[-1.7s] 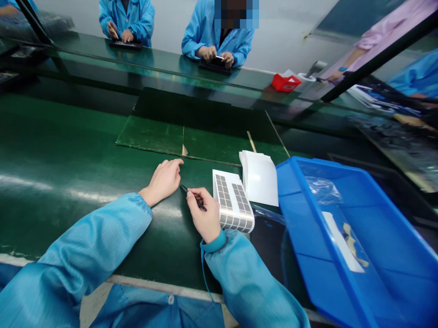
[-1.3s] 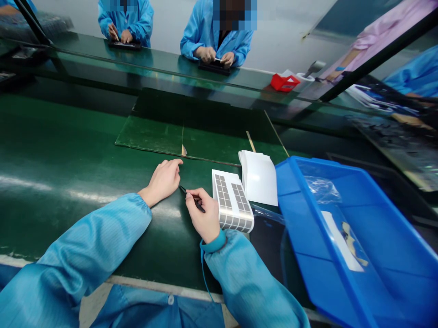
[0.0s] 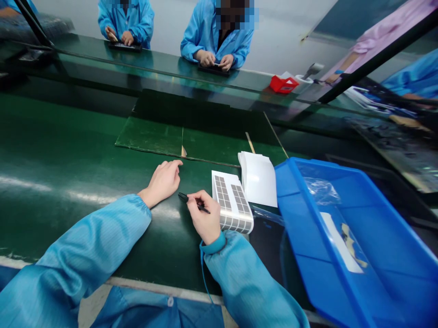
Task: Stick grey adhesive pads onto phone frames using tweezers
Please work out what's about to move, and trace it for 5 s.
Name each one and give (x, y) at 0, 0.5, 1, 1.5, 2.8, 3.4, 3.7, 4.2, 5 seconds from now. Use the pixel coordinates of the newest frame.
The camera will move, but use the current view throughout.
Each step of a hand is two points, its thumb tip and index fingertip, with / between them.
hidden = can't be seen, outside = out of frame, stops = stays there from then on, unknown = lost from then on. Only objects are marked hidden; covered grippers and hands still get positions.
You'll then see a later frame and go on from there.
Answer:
black tweezers: (194, 202) (194, 198) (191, 194) (191, 194) (192, 194) (193, 195) (192, 191) (195, 195) (250, 246)
black tray with phone frame: (214, 70) (214, 70) (214, 70) (214, 70) (214, 70) (214, 70) (214, 70) (212, 129) (167, 226)
left hand: (174, 173)/(182, 165) (175, 173)/(182, 166) (179, 178)/(182, 178) (179, 180)/(183, 181) (180, 181)/(182, 181) (179, 180)/(183, 181) (177, 174)/(182, 171) (191, 133)/(188, 133) (159, 162)/(157, 160)
right hand: (190, 197)/(188, 201) (190, 194)/(187, 191) (190, 196)/(187, 188) (190, 196)/(187, 187) (191, 196)/(188, 187) (191, 195)/(188, 186) (191, 194)/(188, 186) (192, 194)/(188, 185) (226, 227)/(230, 221)

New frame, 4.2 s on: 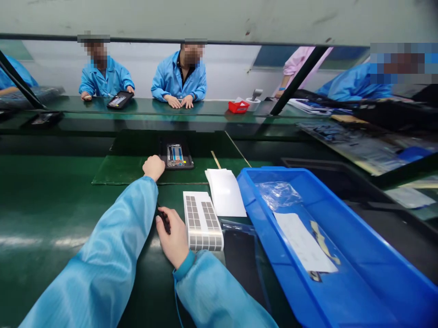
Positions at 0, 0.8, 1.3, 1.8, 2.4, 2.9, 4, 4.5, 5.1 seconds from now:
black tweezers: (164, 219) (193, 258) (234, 275) (239, 256) (226, 242) (226, 242) (228, 243) (227, 266) (202, 267)
black tray with phone frame: (177, 156) (120, 253) (129, 273) (139, 253) stops
small grey adhesive pad: hidden hidden hidden hidden hidden hidden (200, 245) (190, 264) (171, 265)
left hand: (162, 161)/(160, 162) (125, 194)/(128, 192) (159, 223)/(159, 218) (171, 207)/(172, 198) (196, 241)/(203, 232) (196, 247)/(203, 236) (196, 246)/(203, 234) (188, 259)/(190, 259) (166, 259)/(169, 261)
right hand: (160, 218)/(157, 210) (174, 244)/(177, 237) (214, 262)/(215, 264) (220, 252)/(223, 247) (210, 242)/(212, 237) (209, 242)/(211, 239) (212, 243)/(216, 241) (204, 264)/(208, 260) (182, 265)/(187, 260)

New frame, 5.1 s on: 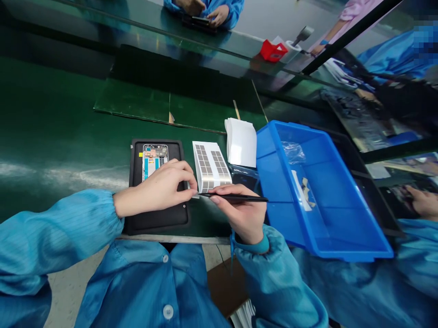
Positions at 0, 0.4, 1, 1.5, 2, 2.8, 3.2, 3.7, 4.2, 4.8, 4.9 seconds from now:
black tweezers: (234, 197) (221, 180) (179, 153) (179, 156) (178, 156) (178, 158) (178, 159) (181, 157) (182, 156) (208, 170) (235, 193)
small grey adhesive pad: (196, 195) (188, 183) (157, 159) (154, 162) (153, 161) (154, 162) (155, 163) (156, 162) hidden hidden hidden
left hand: (193, 190)/(195, 191) (156, 157)/(159, 154) (148, 148)/(153, 146) (145, 158)/(149, 157) (145, 157)/(149, 157) (145, 158)/(149, 157) (148, 167)/(151, 166) (149, 169)/(154, 165) (150, 174)/(153, 169) (153, 169)/(158, 163) (169, 166)/(173, 160)
right hand: (210, 195)/(216, 192) (201, 178)/(206, 177) (161, 154)/(167, 156) (162, 157)/(165, 157) (162, 157)/(165, 157) (162, 158)/(165, 158) (162, 159)/(165, 159) (166, 157)/(169, 156) (166, 157)/(169, 155) (187, 167)/(192, 160) (208, 186)/(214, 179)

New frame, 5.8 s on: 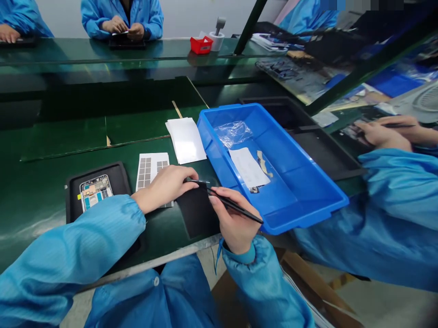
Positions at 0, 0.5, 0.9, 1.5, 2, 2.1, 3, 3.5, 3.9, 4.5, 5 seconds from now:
black tweezers: (229, 202) (224, 201) (224, 201) (225, 201) (225, 201) (225, 201) (224, 199) (228, 189) (151, 180) (107, 175) (107, 175)
left hand: (197, 184)/(196, 182) (195, 187)/(194, 188) (195, 186)/(194, 188) (194, 186)/(193, 188) (194, 186)/(193, 189) (194, 186)/(193, 189) (194, 186)/(193, 187) (185, 177)/(185, 167) (81, 181)/(88, 177) (85, 196)/(92, 191) (84, 195)/(92, 191)
right hand: (212, 197)/(216, 193) (208, 195)/(211, 191) (207, 195)/(210, 192) (207, 195)/(210, 192) (207, 194)/(211, 192) (207, 194)/(211, 192) (207, 193)/(210, 190) (207, 183)/(212, 181) (135, 182)/(142, 182) (92, 182)/(100, 182) (92, 182)/(100, 182)

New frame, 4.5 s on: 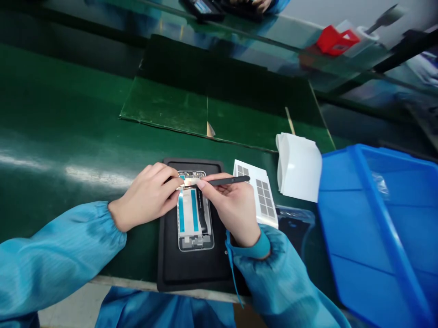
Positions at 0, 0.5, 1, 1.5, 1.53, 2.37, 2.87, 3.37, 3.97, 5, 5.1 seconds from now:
black tweezers: (220, 181) (220, 181) (219, 182) (219, 183) (219, 183) (229, 183) (267, 200) (250, 220) (191, 203) (195, 221) (196, 226)
black tray with phone frame: (194, 224) (194, 224) (194, 224) (194, 224) (194, 224) (194, 224) (191, 222) (45, 202) (3, 190) hidden hidden
black tray with phone frame: (243, 10) (243, 10) (243, 10) (243, 10) (243, 10) (243, 10) (243, 10) (243, 10) (243, 10) (199, 96) (189, 100)
left hand: (179, 190)/(182, 185) (178, 189)/(182, 185) (178, 189)/(182, 184) (179, 191)/(183, 185) (179, 192)/(184, 185) (177, 196)/(185, 189) (154, 188)/(143, 191) (57, 126)/(52, 136) (198, 156)/(196, 159) (208, 85)/(200, 84) (199, 78)/(193, 81)
right hand: (198, 180)/(202, 182) (197, 181)/(201, 182) (197, 181)/(201, 182) (197, 182)/(200, 182) (197, 182)/(200, 183) (207, 178)/(210, 178) (240, 193)/(239, 189) (230, 219)/(226, 213) (191, 203)/(186, 201) (194, 213)/(190, 210) (195, 217)/(189, 215)

